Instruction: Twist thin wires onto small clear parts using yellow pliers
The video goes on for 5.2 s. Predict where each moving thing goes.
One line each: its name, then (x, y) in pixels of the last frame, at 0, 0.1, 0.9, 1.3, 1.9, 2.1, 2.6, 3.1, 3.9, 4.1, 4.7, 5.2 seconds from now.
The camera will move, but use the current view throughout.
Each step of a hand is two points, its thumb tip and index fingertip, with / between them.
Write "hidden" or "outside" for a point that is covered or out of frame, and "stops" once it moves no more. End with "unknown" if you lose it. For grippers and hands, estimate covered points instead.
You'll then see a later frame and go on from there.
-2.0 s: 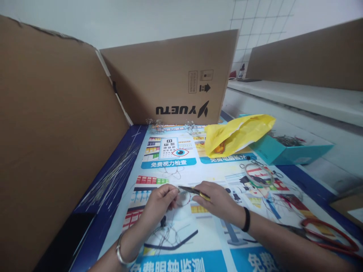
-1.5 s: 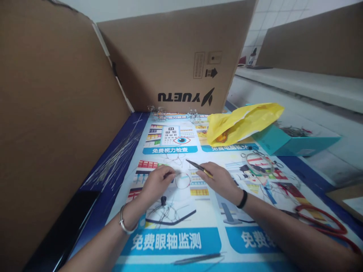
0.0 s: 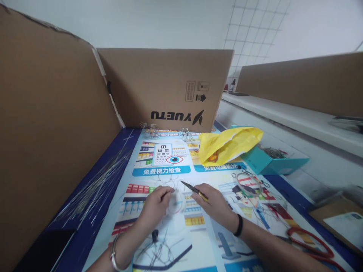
clear round lens with thin wire: hidden (175, 203) (178, 206) (178, 208) (177, 210) (177, 210) (177, 210) (177, 204) (176, 207) stops

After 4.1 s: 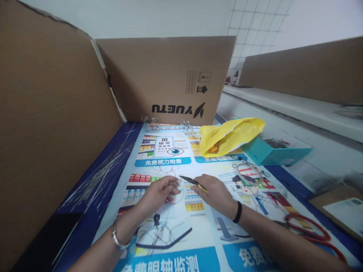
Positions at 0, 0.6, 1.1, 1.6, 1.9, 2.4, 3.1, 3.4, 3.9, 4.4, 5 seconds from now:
yellow-handled pliers: (196, 183) (195, 184) (195, 184) (197, 182) (195, 183) (195, 183) (191, 186) (191, 186) (191, 188) stops
left hand: (175, 185)/(178, 181) (179, 184)/(178, 179) (180, 186)/(180, 185) (180, 184)/(180, 188) (180, 184)/(180, 190) (180, 186)/(179, 191) (178, 184)/(175, 191) (178, 186)/(175, 192) stops
right hand: (193, 187)/(194, 184) (192, 188)/(194, 185) (193, 187)/(193, 183) (193, 185)/(194, 182) (193, 187)/(193, 184) (192, 188)/(193, 184) (191, 192)/(191, 184) stops

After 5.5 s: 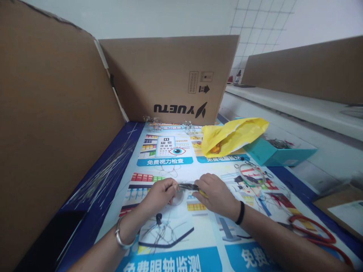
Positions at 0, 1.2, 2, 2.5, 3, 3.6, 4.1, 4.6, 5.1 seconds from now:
yellow-handled pliers: (194, 187) (187, 190) (187, 191) (189, 188) (194, 184) (197, 181) (197, 179) (191, 187) (195, 184)
left hand: (176, 189)/(176, 194) (178, 187)/(179, 193) (179, 185)/(179, 191) (179, 185)/(178, 191) (179, 184)/(179, 188) (179, 184)/(180, 189) (176, 181)/(176, 184) (178, 184)/(178, 189) (180, 185)/(180, 189)
right hand: (194, 194)/(197, 189) (181, 201)/(185, 188) (186, 198)/(185, 190) (188, 195)/(188, 186) (190, 193)/(192, 183) (195, 186)/(195, 184) (191, 190)/(194, 180) (185, 199)/(188, 186) (189, 195)/(192, 182)

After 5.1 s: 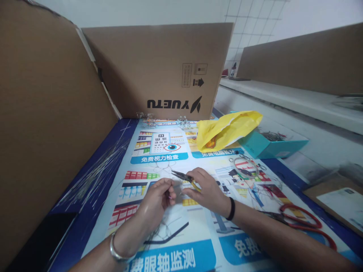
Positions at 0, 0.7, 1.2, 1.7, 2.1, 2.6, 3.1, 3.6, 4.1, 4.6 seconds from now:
yellow-handled pliers: (189, 179) (192, 172) (193, 179) stops
left hand: (174, 181)/(174, 184) (179, 188)/(180, 192) (173, 182)/(172, 186) (172, 185)/(171, 186) (171, 180)/(167, 185) (168, 179)/(166, 184) (169, 179)/(167, 183) (169, 178)/(167, 182) (171, 176)/(172, 180) (171, 176)/(176, 178)
right hand: (183, 191)/(186, 177) (190, 177)/(190, 173) (193, 185)/(192, 182) (196, 184)/(193, 183) (196, 184)/(193, 183) (195, 182)/(193, 182) (194, 183)/(192, 183) (191, 182)/(191, 183) stops

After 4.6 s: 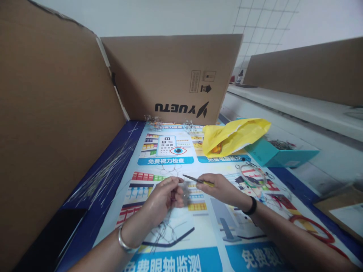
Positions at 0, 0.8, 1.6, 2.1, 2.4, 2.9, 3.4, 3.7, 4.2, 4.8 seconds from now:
yellow-handled pliers: (201, 181) (200, 182) (201, 177) (194, 182) (191, 187) (189, 189) (191, 189) (194, 191) (199, 185) (199, 179)
left hand: (179, 179)/(183, 182) (180, 184)/(180, 189) (172, 178)/(172, 181) (177, 184)/(177, 187) (176, 183)/(176, 185) (180, 187)/(181, 190) (181, 185)/(183, 193) (183, 186)/(186, 191) (184, 189)/(186, 197) (183, 188)/(185, 196)
right hand: (198, 185)/(197, 188) (197, 187)/(197, 190) (197, 181)/(197, 180) (189, 192)/(191, 183) (184, 200)/(189, 185) (183, 201)/(187, 186) (185, 203)/(189, 187) (187, 205)/(190, 190) (191, 203)/(195, 183) (197, 185)/(195, 183)

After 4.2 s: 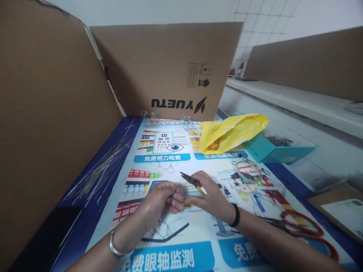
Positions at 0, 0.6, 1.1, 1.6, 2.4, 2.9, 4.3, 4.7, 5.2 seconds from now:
yellow-handled pliers: (194, 182) (194, 176) (192, 178) (191, 179) (189, 185) (188, 183) (186, 189) (185, 188) (191, 191)
clear round lens with thin wire: (180, 197) (180, 195) (185, 194) (182, 200) (180, 205) (178, 203) (178, 202) (175, 201) (172, 199)
left hand: (179, 187)/(181, 194) (178, 185)/(180, 194) (183, 190)/(184, 200) (178, 192)/(180, 200) (183, 192)/(182, 198) (177, 187)/(176, 193) (179, 185)/(178, 192) (175, 182)/(175, 189) (172, 178)/(171, 184)
right hand: (185, 200)/(190, 180) (192, 182)/(190, 180) (185, 191)/(187, 189) (187, 190)/(187, 188) (186, 200)/(186, 194) (185, 197)/(184, 193) (185, 197)/(188, 199) (184, 198)/(186, 199) (189, 198)/(196, 201)

